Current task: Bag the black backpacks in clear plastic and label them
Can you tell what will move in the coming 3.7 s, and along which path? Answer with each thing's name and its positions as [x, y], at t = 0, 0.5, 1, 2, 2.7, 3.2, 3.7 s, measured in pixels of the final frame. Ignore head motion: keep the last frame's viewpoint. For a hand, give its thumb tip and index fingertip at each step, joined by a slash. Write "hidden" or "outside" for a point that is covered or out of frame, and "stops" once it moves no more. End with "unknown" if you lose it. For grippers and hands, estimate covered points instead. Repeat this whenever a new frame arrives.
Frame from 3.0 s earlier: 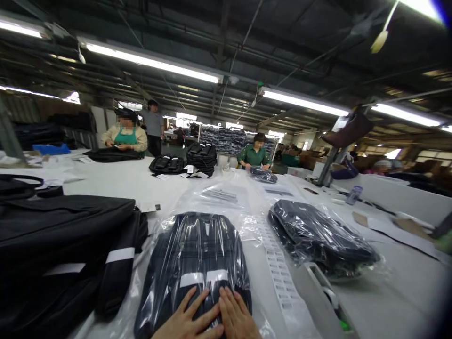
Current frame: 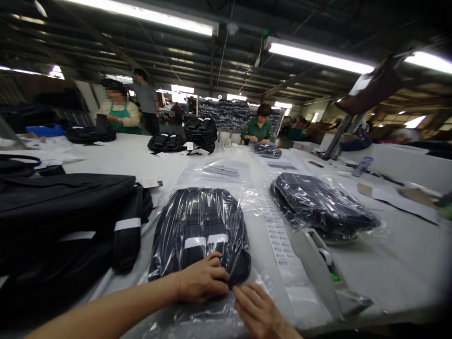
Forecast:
left hand: [217, 298]/[225, 298] [222, 298]/[221, 286] [222, 297]/[223, 293] [221, 291]/[216, 291] [164, 328]/[179, 316] [177, 275]/[179, 296] [180, 262]/[181, 280]
right hand: [242, 310]/[234, 308] [230, 297]/[224, 294] unknown

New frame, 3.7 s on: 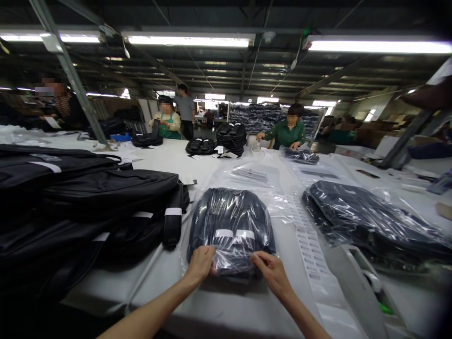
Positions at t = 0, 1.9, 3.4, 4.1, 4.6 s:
left hand: [213, 246]/[213, 261] [222, 241]/[220, 257] [213, 335]/[221, 322] [212, 285]/[223, 277] [235, 269]/[248, 259]
right hand: [253, 256]/[251, 263] [251, 302]/[250, 267] [231, 271]/[226, 244] [263, 295]/[250, 284] [270, 326]/[253, 318]

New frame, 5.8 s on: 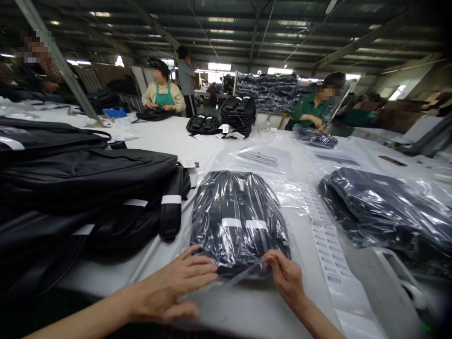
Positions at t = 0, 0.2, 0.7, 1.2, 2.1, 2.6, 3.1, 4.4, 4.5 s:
black backpack in clear plastic bag: [239, 222] [239, 224] [238, 224] [237, 226] [236, 222] [237, 222] [237, 220] [239, 212] [240, 211]
left hand: [197, 313]/[218, 278] [159, 325]/[193, 278] [178, 307]/[188, 276] [175, 296]/[189, 292] [190, 233]/[185, 245] [190, 230]/[180, 243] [262, 305]/[251, 295] [254, 260]/[265, 251] [254, 260]/[264, 252]
right hand: [270, 258]/[264, 263] [270, 257]/[264, 263] [270, 257]/[265, 262] [271, 257]/[266, 262] [263, 242]/[269, 258] [261, 239]/[269, 254] [261, 238]/[267, 253] [318, 259]/[309, 252] [320, 259]/[311, 251]

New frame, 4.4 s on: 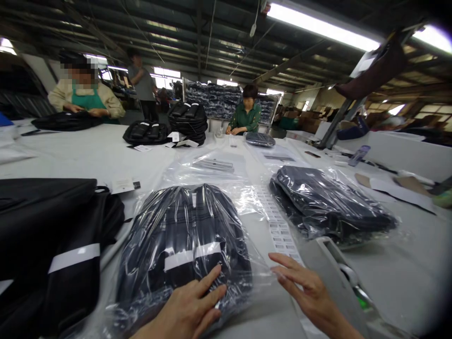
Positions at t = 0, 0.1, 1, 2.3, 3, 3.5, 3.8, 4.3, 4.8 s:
piece of clear tape: hidden hidden hidden hidden outside [313, 317] [216, 285] [211, 259] [205, 277]
left hand: [213, 311]/[225, 290] [213, 311]/[225, 290] [216, 313]/[226, 293] [217, 310]/[227, 290] [216, 314]/[228, 292] [218, 328]/[226, 296] [219, 332]/[227, 298] [218, 330]/[226, 302] unknown
right hand: [280, 280]/[270, 274] [281, 281]/[272, 274] [238, 294]/[225, 293] [402, 317]/[399, 330] outside [326, 338]/outside [222, 287]/[220, 301] [217, 275]/[218, 266] [204, 271]/[208, 267]

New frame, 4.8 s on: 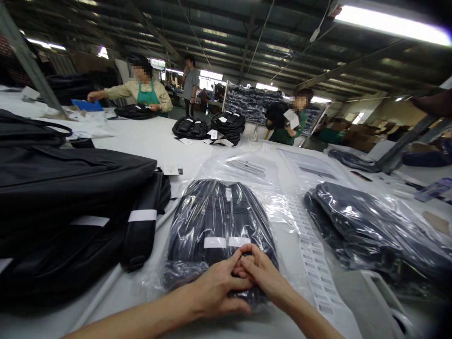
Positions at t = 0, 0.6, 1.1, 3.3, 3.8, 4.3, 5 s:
piece of clear tape: hidden hidden hidden hidden outside outside [204, 264]
right hand: [240, 256]/[240, 255] [220, 272]/[220, 271] [220, 270]/[218, 276] outside outside outside [208, 272]/[210, 270]

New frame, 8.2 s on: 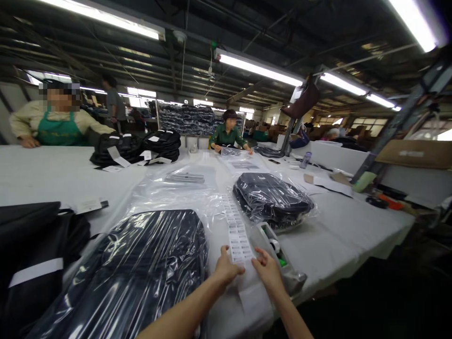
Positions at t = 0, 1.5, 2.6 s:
black backpack in clear plastic bag: [138, 278] [151, 279] [141, 256]
small white label sticker: hidden [201, 224] [159, 229]
right hand: [252, 258]/[253, 250] [203, 221]/[204, 226] [163, 227]/[163, 232]

